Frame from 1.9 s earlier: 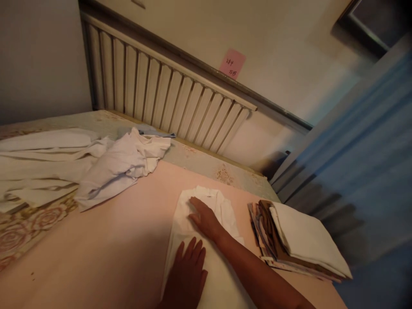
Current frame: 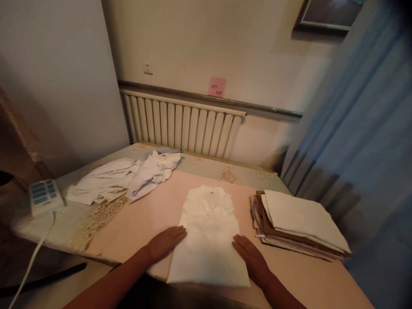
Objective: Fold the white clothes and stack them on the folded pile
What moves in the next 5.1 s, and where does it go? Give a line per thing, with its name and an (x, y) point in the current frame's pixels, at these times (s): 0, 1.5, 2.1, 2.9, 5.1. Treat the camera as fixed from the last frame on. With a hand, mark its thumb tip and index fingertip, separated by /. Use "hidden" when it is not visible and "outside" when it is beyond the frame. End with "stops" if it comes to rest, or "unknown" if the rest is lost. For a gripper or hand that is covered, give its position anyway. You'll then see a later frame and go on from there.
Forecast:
left hand: (176, 239)/(189, 233) (172, 273)/(186, 251) (174, 249)/(189, 240) (183, 233)/(193, 223) (186, 233)/(182, 231)
right hand: (243, 252)/(233, 244) (243, 253)/(234, 242) (243, 253)/(233, 242) (234, 244)/(228, 231) (232, 235)/(237, 244)

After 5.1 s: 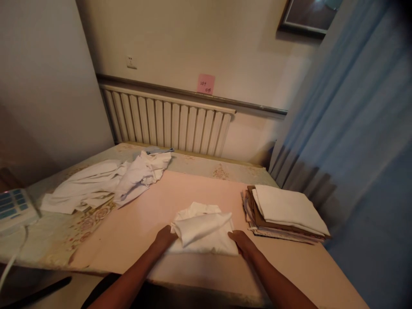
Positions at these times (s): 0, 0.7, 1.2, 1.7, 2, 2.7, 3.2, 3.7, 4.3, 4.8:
left hand: (181, 234)/(176, 233) (178, 211)/(175, 219) (173, 230)/(172, 229) (171, 236)/(172, 230) (171, 239)/(169, 233) (209, 237)/(207, 223) (209, 237)/(207, 223) (208, 238)/(206, 222) (208, 237)/(206, 222) (199, 232)/(198, 219)
right hand: (226, 232)/(231, 240) (226, 232)/(230, 240) (228, 236)/(231, 242) (234, 240)/(236, 245) (235, 246)/(237, 249) (237, 247)/(236, 245) (228, 214)/(224, 213) (224, 213)/(225, 214) (215, 224)/(212, 215) (214, 235)/(213, 224)

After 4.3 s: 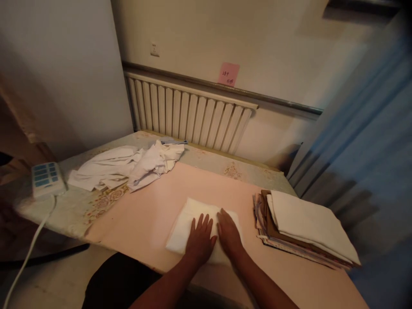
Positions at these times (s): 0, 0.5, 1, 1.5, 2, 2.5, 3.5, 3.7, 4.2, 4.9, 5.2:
white collared shirt: (205, 232) (206, 232) (205, 233) (206, 234) (204, 234) (204, 234) (202, 232) (202, 232) (198, 178) (197, 224) (199, 225)
left hand: (213, 235)/(213, 219) (204, 228)/(204, 215) (188, 215)/(187, 205) (186, 212)/(186, 202) (185, 210)/(186, 201) (183, 209)/(186, 201) (183, 208)/(186, 203) (181, 205)/(185, 201) (168, 193)/(171, 193) (176, 200)/(177, 201) (176, 201)/(177, 203)
right hand: (222, 223)/(219, 214) (220, 233)/(219, 222) (220, 234)/(219, 222) (215, 211)/(213, 206) (214, 214)/(212, 210) (212, 214)/(210, 211) (211, 216)/(208, 214) unknown

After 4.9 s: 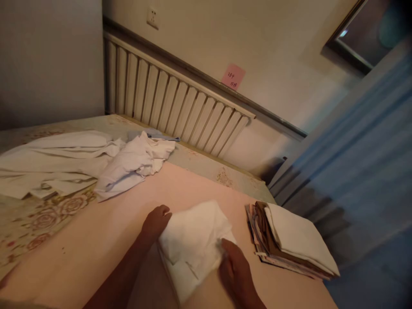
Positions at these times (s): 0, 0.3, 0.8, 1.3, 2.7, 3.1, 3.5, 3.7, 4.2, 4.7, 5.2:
white collared shirt: (194, 245) (196, 245) (196, 245) (196, 246) (201, 239) (201, 238) (204, 256) stops
left hand: (168, 214)/(169, 214) (169, 215)/(169, 217) (168, 218)/(167, 217) (169, 218)/(168, 217) (161, 224)/(161, 220) (160, 229)/(161, 222) (161, 251)/(161, 249) (167, 235)/(164, 236) (177, 230)/(171, 231) (172, 230)/(178, 229) (172, 229)/(177, 224)
right hand: (229, 258)/(223, 243) (235, 231)/(236, 230) (228, 222)/(229, 218) (235, 252)/(239, 259) (240, 266)/(240, 266) (228, 282)/(226, 270) (251, 290)/(245, 274) (252, 269)/(250, 261) (229, 232)/(231, 235) (228, 233)/(228, 233) (231, 238)/(229, 234)

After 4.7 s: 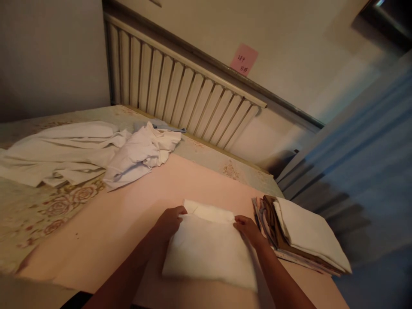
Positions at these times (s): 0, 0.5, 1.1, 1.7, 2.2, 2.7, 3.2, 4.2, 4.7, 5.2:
left hand: (179, 221)/(185, 220) (179, 220)/(183, 214) (176, 212)/(180, 210) (205, 242)/(204, 226) (207, 248)/(201, 226) stops
right hand: (235, 225)/(234, 225) (238, 230)/(236, 227) (242, 223)/(241, 222) (203, 209)/(199, 209) (214, 203)/(214, 205) (230, 214)/(237, 223) (231, 214)/(229, 216) (234, 223)/(235, 226) stops

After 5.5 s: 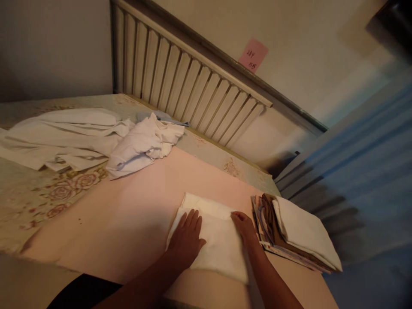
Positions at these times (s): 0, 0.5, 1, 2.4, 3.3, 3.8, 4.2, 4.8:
left hand: (205, 238)/(202, 218) (205, 238)/(202, 218) (205, 238)/(202, 218) (204, 238)/(202, 218) (201, 236)/(202, 217) (205, 246)/(210, 231) (202, 247)/(204, 227) (185, 234)/(183, 217)
right hand: (233, 216)/(231, 216) (235, 220)/(230, 214) (232, 216)/(229, 211) (230, 212)/(229, 207) (218, 230)/(218, 215) (205, 274)/(208, 248) (212, 281)/(214, 256) (229, 283)/(231, 258)

